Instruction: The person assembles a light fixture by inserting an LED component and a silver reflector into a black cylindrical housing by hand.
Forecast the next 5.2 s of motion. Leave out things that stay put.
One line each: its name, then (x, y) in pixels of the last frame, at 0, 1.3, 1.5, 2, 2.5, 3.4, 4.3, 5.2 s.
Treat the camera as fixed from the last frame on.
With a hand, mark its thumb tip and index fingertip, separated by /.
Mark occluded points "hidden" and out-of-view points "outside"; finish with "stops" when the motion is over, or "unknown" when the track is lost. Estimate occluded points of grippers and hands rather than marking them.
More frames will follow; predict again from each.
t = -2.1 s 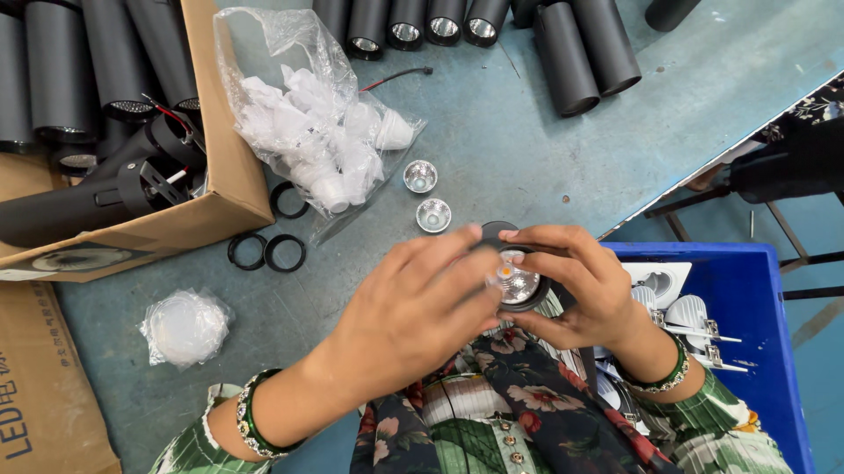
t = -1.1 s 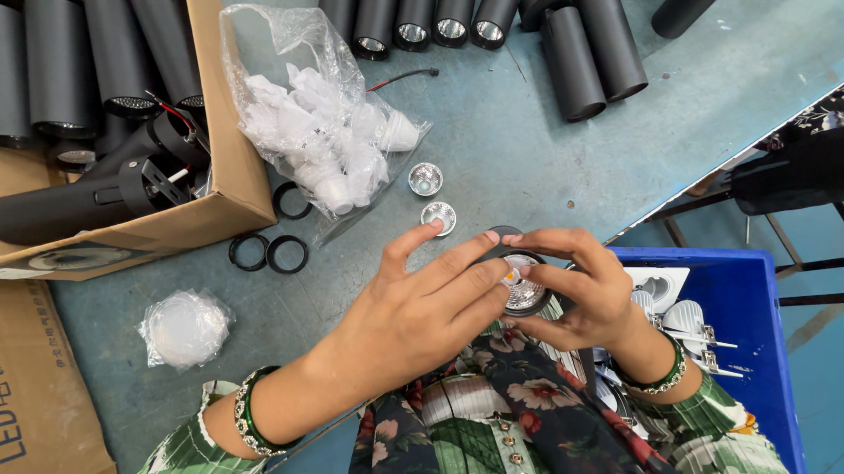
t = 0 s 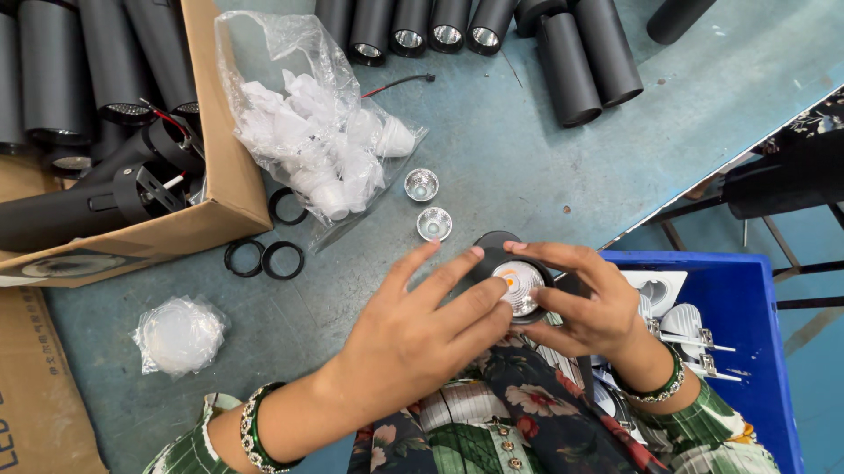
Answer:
left hand: (486, 333)/(499, 309) (512, 292)/(495, 278) (512, 285)/(498, 268) (506, 288)/(511, 256) (469, 303)/(456, 255) (515, 329)/(520, 303) (507, 333)/(503, 286) (466, 326)/(456, 287)
right hand: (511, 325)/(540, 288) (512, 339)/(522, 327) (506, 330)/(522, 310) (497, 339)/(539, 291) (509, 315)/(556, 265) (509, 326)/(554, 270) (484, 318)/(514, 278) (490, 308)/(553, 265)

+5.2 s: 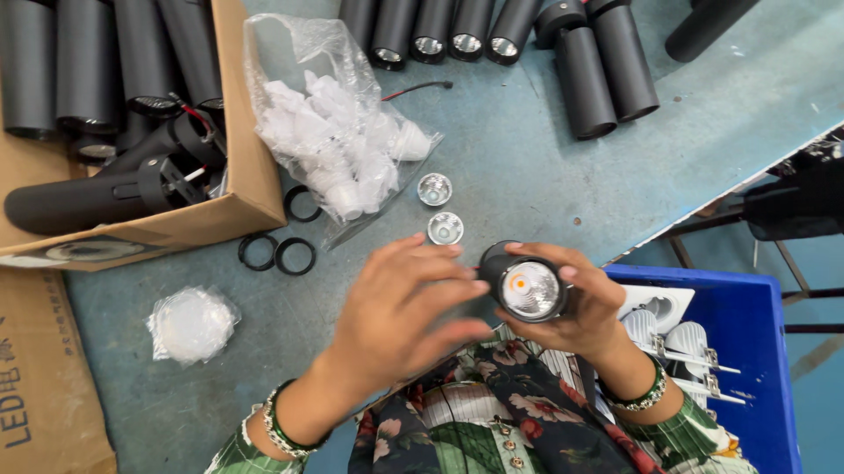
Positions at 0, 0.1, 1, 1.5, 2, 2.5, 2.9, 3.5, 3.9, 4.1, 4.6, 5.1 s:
black cylindrical light housing with silver reflector: (525, 283) (524, 280) (520, 284) (538, 300) (541, 296) (538, 289) (543, 286) (548, 288) (549, 291) (551, 291) (551, 288) (555, 273)
black retaining ring: (294, 257) (294, 257) (322, 273) (560, 312) (576, 308) (572, 296) (571, 294) (571, 295) (568, 296) (569, 296) (565, 293) (572, 276)
left hand: (475, 329)/(468, 291) (373, 270)/(372, 275) (335, 292)/(321, 245) (534, 342)/(562, 274) (553, 339)/(585, 275) (548, 324)/(579, 260) (550, 325)/(580, 257) (543, 324)/(559, 269) (538, 330)/(551, 272) (538, 328)/(557, 267) (546, 332)/(561, 279) (541, 317)/(554, 285)
right hand: (498, 315)/(561, 273) (500, 312)/(564, 262) (496, 315)/(521, 248) (503, 313)/(527, 255) (510, 310)/(533, 251) (509, 308)/(535, 245) (508, 304)/(532, 247) (513, 303)/(531, 247) (511, 305)/(528, 252) (511, 305)/(528, 252) (514, 306)/(523, 261) (513, 303)/(517, 273)

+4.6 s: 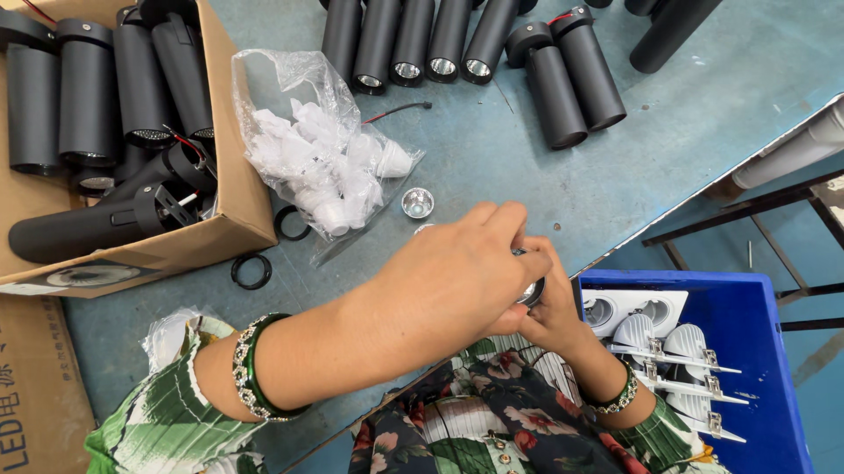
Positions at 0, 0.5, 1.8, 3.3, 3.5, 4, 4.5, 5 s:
black cylindrical light housing with silver reflector: (527, 284) (531, 270) (530, 284) (538, 260) (540, 250) (562, 237) stops
black retaining ring: (526, 282) (532, 266) (533, 281) (543, 257) (549, 247) (573, 231) stops
left hand: (515, 324)/(527, 271) (510, 309)/(522, 278) (513, 307)/(534, 268) (554, 306)/(544, 222) (559, 289)/(555, 214) (589, 266)/(574, 203) (593, 269)/(572, 206) (597, 266)/(574, 204)
right hand: (499, 306)/(506, 262) (498, 304)/(501, 274) (497, 304)/(509, 258) (520, 284)/(571, 226) (537, 277)/(581, 218) (560, 270)/(604, 205) stops

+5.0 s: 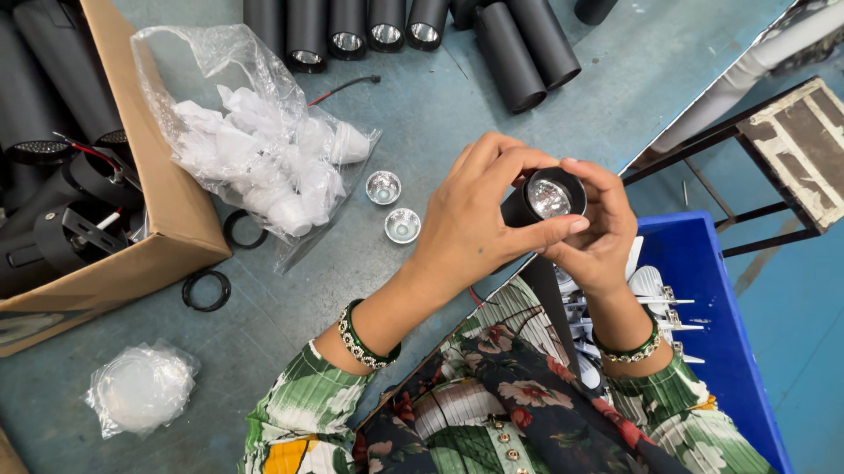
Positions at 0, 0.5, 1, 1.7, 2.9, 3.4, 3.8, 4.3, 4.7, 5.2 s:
black cylindrical light housing with silver reflector: (541, 203) (541, 205) (544, 207) (544, 210) (539, 223) (539, 216) (539, 203) (537, 192) (537, 198) (540, 204)
black retaining ring: (554, 195) (554, 198) (557, 200) (559, 205) (551, 218) (550, 211) (549, 194) (549, 183) (550, 189) (549, 195)
left hand: (581, 230)/(549, 167) (581, 233)/(552, 169) (584, 237)/(553, 174) (589, 241)/(553, 175) (584, 261)/(546, 183) (583, 258)/(532, 188) (581, 235)/(539, 171) (578, 223)/(538, 159) (583, 224)/(537, 164) (582, 224)/(529, 164)
right hand: (534, 244)/(571, 164) (536, 245)/(570, 166) (535, 248)/(573, 166) (535, 251)/(574, 168) (551, 250)/(573, 181) (573, 258)/(563, 176) (553, 226)/(562, 162) (536, 228)/(580, 163) stops

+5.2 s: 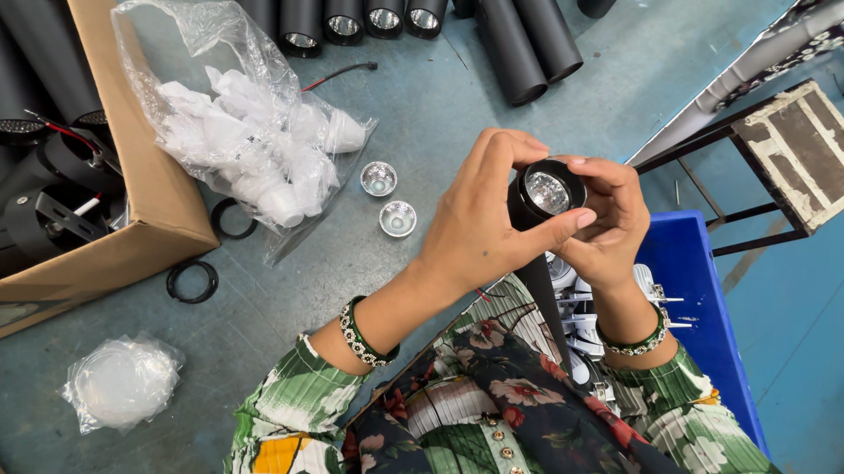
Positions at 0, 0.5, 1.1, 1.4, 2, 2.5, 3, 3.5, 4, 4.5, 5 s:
black cylindrical light housing with silver reflector: (542, 199) (541, 203) (533, 208) (529, 207) (527, 229) (523, 233) (519, 234) (523, 242) (524, 239) (521, 244) (525, 220)
black retaining ring: (551, 190) (549, 192) (540, 197) (537, 198) (533, 225) (528, 230) (525, 232) (532, 239) (535, 235) (531, 238) (537, 203)
left hand: (586, 220)/(533, 157) (583, 224)/(533, 157) (574, 226)/(542, 162) (564, 227)/(546, 171) (527, 233)/(543, 201) (543, 249)/(540, 201) (532, 246)/(540, 201) (530, 249)/(542, 203) (521, 202)/(517, 211) (517, 205)/(510, 216) (546, 249)/(518, 175)
right hand: (538, 230)/(579, 167) (538, 229)/(577, 174) (524, 240)/(570, 195) (519, 241)/(560, 202) (526, 267)/(556, 220) (553, 254)/(551, 240) (554, 253)/(547, 240) (558, 257)/(558, 221) (507, 282)/(556, 198) (504, 277)/(548, 200) (565, 226)/(550, 147)

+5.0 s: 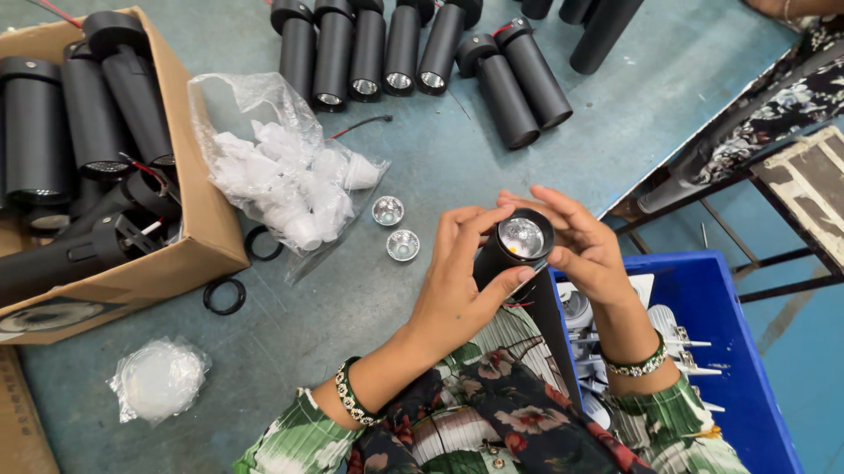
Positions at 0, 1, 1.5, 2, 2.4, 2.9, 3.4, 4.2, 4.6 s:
black cylindrical light housing with silver reflector: (514, 250) (525, 250) (520, 262) (530, 285) (534, 272) (531, 270) (535, 261) (536, 264) (542, 265)
black retaining ring: (524, 236) (534, 244) (522, 255) (537, 282) (539, 270) (539, 263) (547, 254) (547, 248) (548, 256)
left hand: (531, 274)/(504, 212) (534, 287)/(515, 225) (528, 271)/(518, 208) (552, 339)/(540, 286) (553, 304)/(555, 273) (538, 242)/(535, 215) (537, 228)/(535, 230) (536, 246)/(520, 227) (579, 294)/(544, 221)
right hand: (550, 256)/(536, 188) (532, 287)/(549, 231) (476, 299)/(486, 251) (495, 305)/(522, 251) (500, 301)/(518, 252) (505, 295)/(528, 240) (512, 286)/(557, 251) (548, 259)/(574, 198) (572, 283)/(574, 227)

